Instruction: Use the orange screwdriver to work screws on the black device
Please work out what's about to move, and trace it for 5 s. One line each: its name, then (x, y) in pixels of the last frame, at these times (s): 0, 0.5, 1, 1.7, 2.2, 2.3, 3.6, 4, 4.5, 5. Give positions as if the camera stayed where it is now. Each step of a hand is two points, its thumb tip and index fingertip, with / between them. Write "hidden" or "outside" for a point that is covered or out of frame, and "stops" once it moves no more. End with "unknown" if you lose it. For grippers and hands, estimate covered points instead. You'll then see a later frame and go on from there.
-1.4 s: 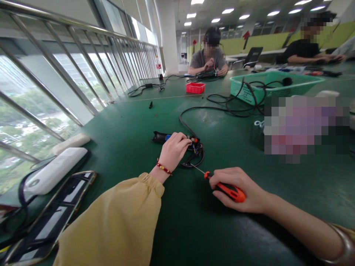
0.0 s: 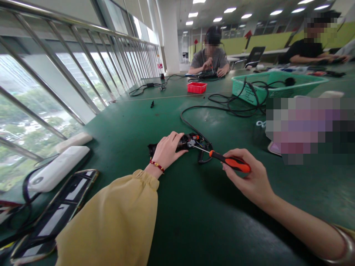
orange and black screwdriver: (227, 160) (227, 160) (226, 163) (227, 159) (226, 167) (226, 164) (222, 155) (223, 153) (221, 152) (212, 117)
black corded device: (176, 145) (176, 145) (177, 145) (177, 146) (178, 145) (178, 145) (176, 143) (175, 141) (175, 139) (175, 135)
left hand: (187, 150)/(184, 135) (188, 152)/(185, 136) (188, 151)/(186, 136) (187, 151)/(187, 137) (186, 151)/(188, 137) (186, 151)/(188, 136) (186, 149)/(187, 132) (185, 147)/(185, 131) (185, 145)/(184, 129) (185, 140)/(183, 125)
right hand: (225, 166)/(225, 159) (227, 163)/(225, 158) (226, 170)/(232, 154) (229, 169)/(237, 152) (224, 173)/(228, 158) (226, 172)/(232, 155) (227, 164)/(232, 149) (226, 159)/(227, 145) (222, 158)/(224, 145) (214, 111)/(211, 118)

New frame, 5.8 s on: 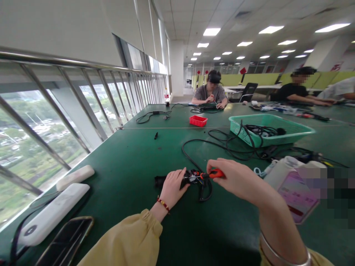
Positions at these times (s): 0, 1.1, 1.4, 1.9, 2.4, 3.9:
orange and black screwdriver: (211, 174) (207, 177) (205, 180) (206, 178) (207, 181) (204, 184)
right hand: (218, 178)/(212, 177) (208, 175)/(212, 177) (211, 181)/(206, 176) (207, 175)/(211, 177) (208, 178)/(211, 180) (202, 180)/(214, 183)

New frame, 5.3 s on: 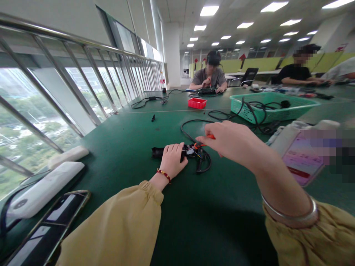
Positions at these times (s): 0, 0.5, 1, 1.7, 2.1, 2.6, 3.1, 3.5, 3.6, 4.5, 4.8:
orange and black screwdriver: (203, 142) (203, 139) (203, 135) (203, 138) (202, 140) (203, 141) (214, 146) (213, 142) stops
right hand: (202, 138)/(212, 142) (206, 137)/(206, 137) (205, 136)/(199, 125) (199, 134)/(208, 136) (200, 134)/(211, 140) (202, 137)/(213, 144) (209, 144)/(214, 150) (212, 138)/(216, 144) stops

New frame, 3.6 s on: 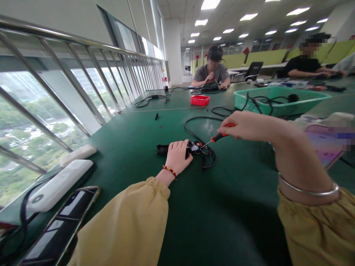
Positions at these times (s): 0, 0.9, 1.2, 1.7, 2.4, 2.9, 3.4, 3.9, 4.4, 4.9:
right hand: (219, 131)/(223, 137) (219, 131)/(222, 136) (218, 132)/(221, 136) (218, 130)/(222, 135) (218, 132)/(220, 136) (218, 130)/(221, 134) (221, 133)/(216, 128) (219, 136)/(218, 129) (223, 137)/(218, 128) (219, 133)/(217, 126)

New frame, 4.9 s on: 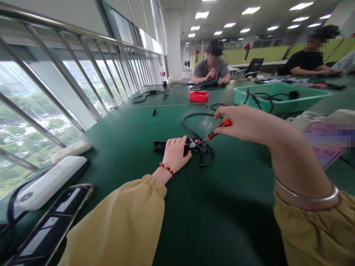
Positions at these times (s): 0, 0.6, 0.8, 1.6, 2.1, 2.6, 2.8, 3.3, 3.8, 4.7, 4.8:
orange and black screwdriver: (215, 132) (213, 130) (213, 132) (212, 131) (214, 131) (214, 134) (211, 134) (196, 195) (188, 218) (212, 164) (215, 158)
black corded device: (179, 146) (179, 145) (179, 145) (179, 145) (178, 145) (178, 145) (179, 145) (172, 148) (97, 155) (171, 150) (180, 146)
left hand: (189, 150)/(187, 137) (191, 149)/(192, 138) (191, 149)/(193, 138) (190, 148)/(192, 138) (189, 148)/(192, 139) (189, 148)/(192, 138) (190, 150)/(191, 136) (177, 153)/(176, 144) (107, 157)/(102, 151) (173, 155)/(174, 144) (186, 150)/(185, 139)
right hand: (217, 129)/(215, 122) (213, 129)/(212, 122) (209, 127)/(212, 121) (208, 134)/(221, 132) (221, 130)/(220, 128) (215, 134)/(221, 135) (210, 135)/(213, 133) (199, 209)/(193, 203) (192, 241)/(186, 231) (211, 177)/(206, 166) (214, 170)/(209, 159)

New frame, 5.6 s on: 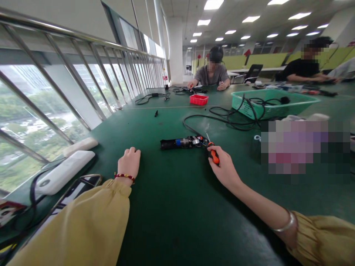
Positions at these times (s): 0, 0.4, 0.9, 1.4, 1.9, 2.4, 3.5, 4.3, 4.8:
orange and black screwdriver: (212, 151) (209, 156) (198, 162) (199, 163) (198, 163) (202, 162) (202, 163) (207, 122) (201, 131)
black corded device: (183, 143) (183, 143) (170, 146) (171, 145) (170, 146) (174, 145) stops
left hand: (137, 156)/(142, 155) (166, 162)/(171, 162) (170, 150)/(174, 149) (176, 147)/(180, 144) (164, 156)/(169, 150) (169, 160)/(172, 160) (182, 150)/(184, 149) (183, 149)/(180, 138) (183, 149)/(179, 140)
right hand: (211, 160)/(207, 151) (207, 163)/(203, 155) (196, 171)/(193, 163) (196, 172)/(193, 164) (197, 172)/(194, 164) (200, 170)/(197, 163) (200, 171)/(196, 164) (206, 119)/(208, 121) (200, 128)/(202, 130)

